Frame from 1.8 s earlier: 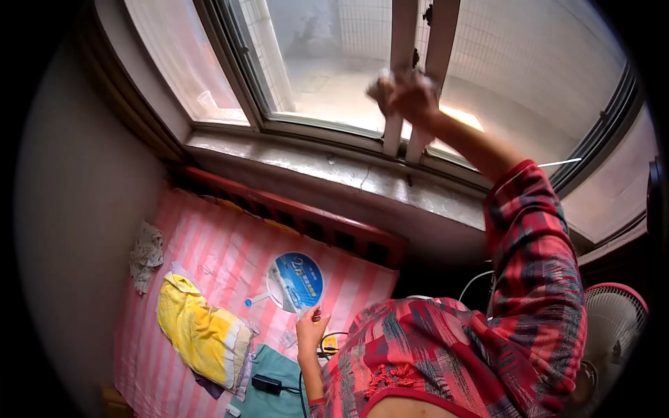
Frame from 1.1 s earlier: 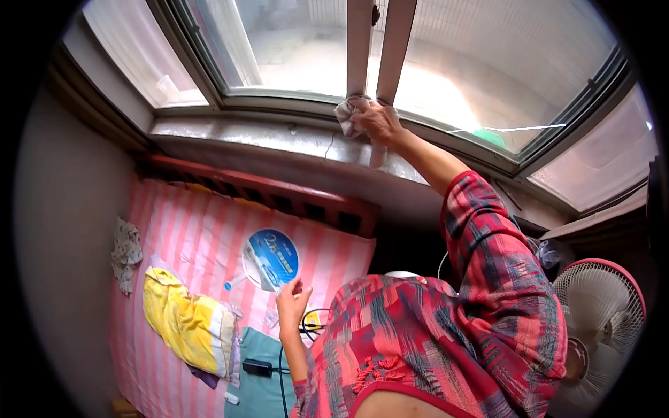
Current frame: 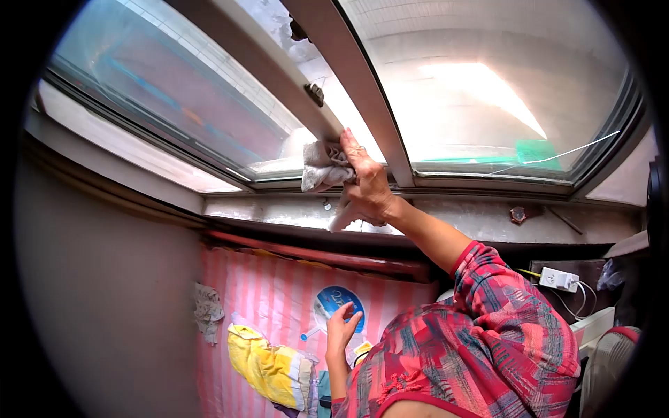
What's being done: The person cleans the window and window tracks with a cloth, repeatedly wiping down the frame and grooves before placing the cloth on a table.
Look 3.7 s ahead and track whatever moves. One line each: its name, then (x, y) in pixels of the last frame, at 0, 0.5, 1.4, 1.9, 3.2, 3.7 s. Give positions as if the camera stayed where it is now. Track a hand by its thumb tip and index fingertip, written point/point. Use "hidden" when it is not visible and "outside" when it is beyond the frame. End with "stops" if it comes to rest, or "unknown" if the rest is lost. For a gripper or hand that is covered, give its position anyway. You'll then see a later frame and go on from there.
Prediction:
light grey cleaning cloth: (329, 172) (334, 152) (340, 180) (345, 181) hidden hidden
sliding glass window pane: (188, 89) (145, 76) stops
left hand: (360, 314)/(351, 303) (372, 313)/(360, 303) (361, 331)/(351, 321) (361, 330)/(351, 320) (322, 316)/(313, 308) (323, 316)/(314, 309)
right hand: (355, 176)/(347, 132) (353, 161)/(346, 144) (348, 166)/(348, 139) (350, 176)/(350, 151) unknown

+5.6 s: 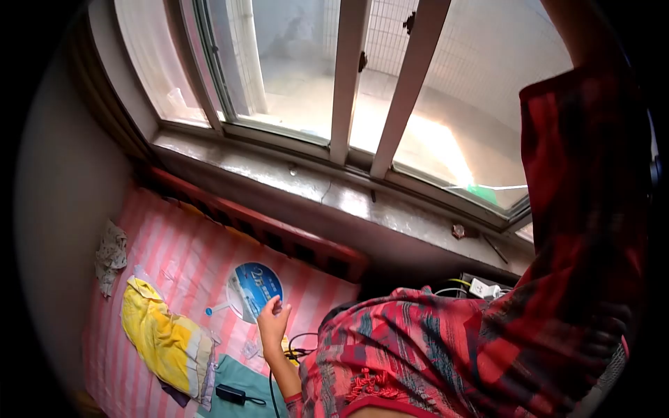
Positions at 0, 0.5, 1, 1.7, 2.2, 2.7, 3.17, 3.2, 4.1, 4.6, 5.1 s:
light grey cleaning cloth: hidden (432, 107) (393, 152) (447, 129) (389, 235) (352, 221) (339, 207) (340, 207) (363, 201) (305, 243) (295, 245)
sliding glass window pane: (284, 63) (284, 63) (284, 63) (284, 63) (284, 63) (269, 82) (273, 73) (271, 69) (262, 71) stops

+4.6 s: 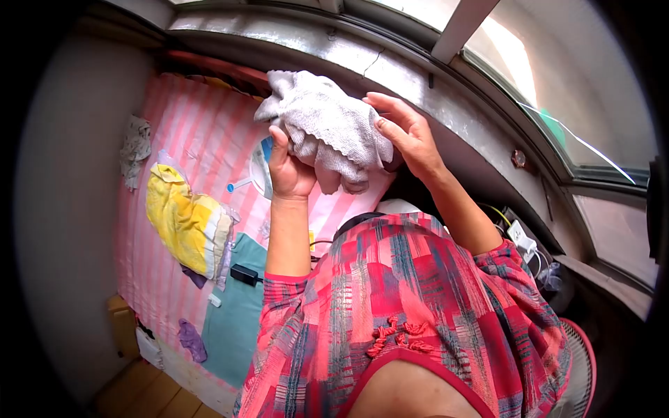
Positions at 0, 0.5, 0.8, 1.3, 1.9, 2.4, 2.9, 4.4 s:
light grey cleaning cloth: (326, 127) (315, 129) (332, 157) (374, 118) (376, 80) (384, 93) (392, 88) (402, 76)
left hand: (267, 127)/(304, 98) (273, 139)/(286, 132) (247, 202)/(281, 162) (348, 109)/(353, 82) (293, 57)/(289, 33) (320, 20)/(317, 17) (378, 31)/(365, 26) (345, 16)/(342, 17)
right hand: (377, 125)/(371, 95) (425, 112)/(412, 106) (469, 57)/(449, 46) (430, 100)/(429, 60) (453, 144)/(453, 133) (423, 140)/(398, 122) (415, 102)/(396, 88) (421, 119)/(400, 110)

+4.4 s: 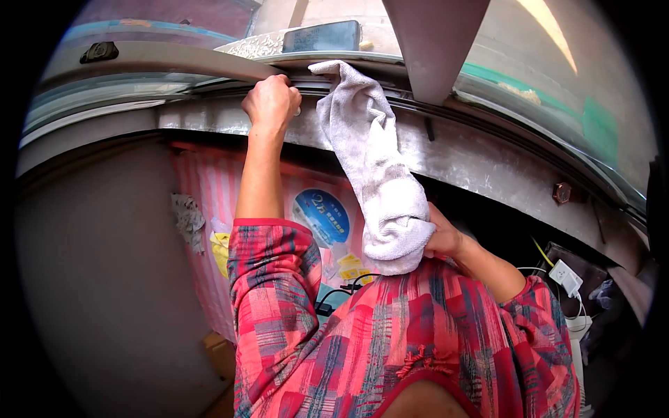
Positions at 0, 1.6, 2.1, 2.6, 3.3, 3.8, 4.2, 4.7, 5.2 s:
light grey cleaning cloth: (376, 172) (463, 227) hidden hidden (429, 220) (410, 231) (407, 194) (412, 187) (407, 221)
left hand: (287, 89)/(288, 84) (407, 244)/(407, 244) unknown
right hand: (405, 243)/(384, 225) (501, 173)/(477, 156) unknown

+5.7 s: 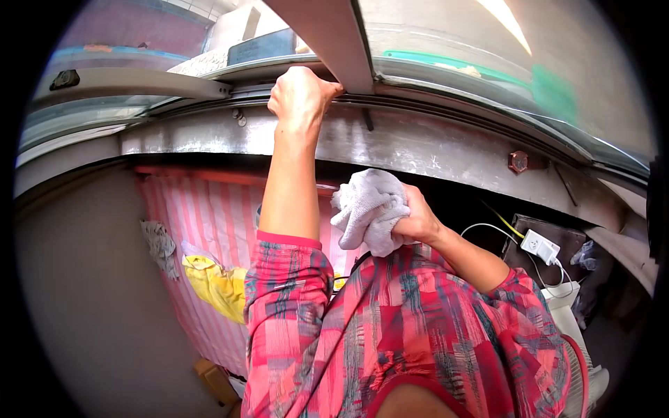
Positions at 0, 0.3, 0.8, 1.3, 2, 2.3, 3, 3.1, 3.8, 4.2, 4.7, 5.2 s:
light grey cleaning cloth: (370, 209) (373, 212) (400, 202) (386, 260) (392, 295) (395, 291) (401, 289) (401, 291) (398, 276) (373, 251) (351, 233) (346, 223)
left hand: (343, 84)/(318, 83) (341, 85)/(316, 78) (334, 85)/(318, 87) (340, 141)/(328, 151) (439, 202)/(435, 200) (428, 195)/(423, 195) (435, 202)/(430, 192) (428, 200)/(426, 187) (343, 150)/(337, 136) (305, 96)/(298, 86) (328, 81)/(316, 83) (325, 83)/(319, 86)
right hand: (383, 221)/(366, 191) (385, 221)/(367, 193) (417, 212)/(401, 186) (402, 268)/(377, 238) (407, 308)/(388, 289) (413, 304)/(392, 283) (418, 301)/(394, 279) (418, 303)/(394, 281) (412, 285)/(390, 259) (387, 258)/(362, 233) (365, 239)/(337, 215) (355, 224)/(323, 201)

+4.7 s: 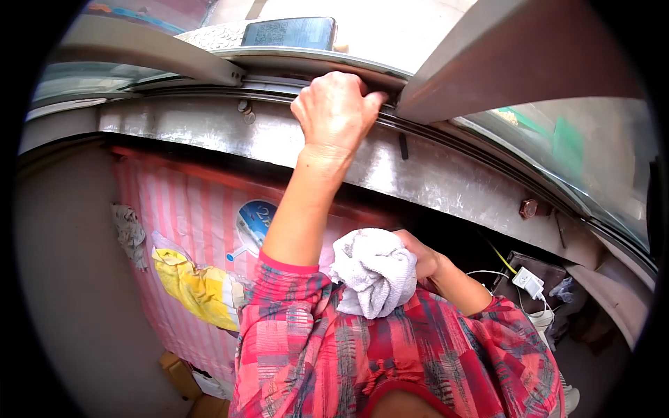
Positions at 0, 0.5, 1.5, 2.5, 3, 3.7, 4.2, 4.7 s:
light grey cleaning cloth: (373, 272) (379, 268) (401, 331) (419, 332) (423, 331) (413, 330) (419, 338) (383, 332)
left hand: (378, 97)/(361, 95) (372, 98)/(362, 98) (405, 174)/(398, 183) (422, 218)/(414, 213) (425, 217)/(417, 212) (426, 216)/(425, 211) (432, 240)/(427, 230) (368, 323)/(376, 298)
right hand: (389, 280)/(358, 249) (392, 273)/(349, 236) (418, 337)/(390, 305) (421, 344)/(417, 315) (425, 340)/(421, 315) (423, 340)/(407, 318) (431, 348)/(419, 314) (393, 348)/(388, 324)

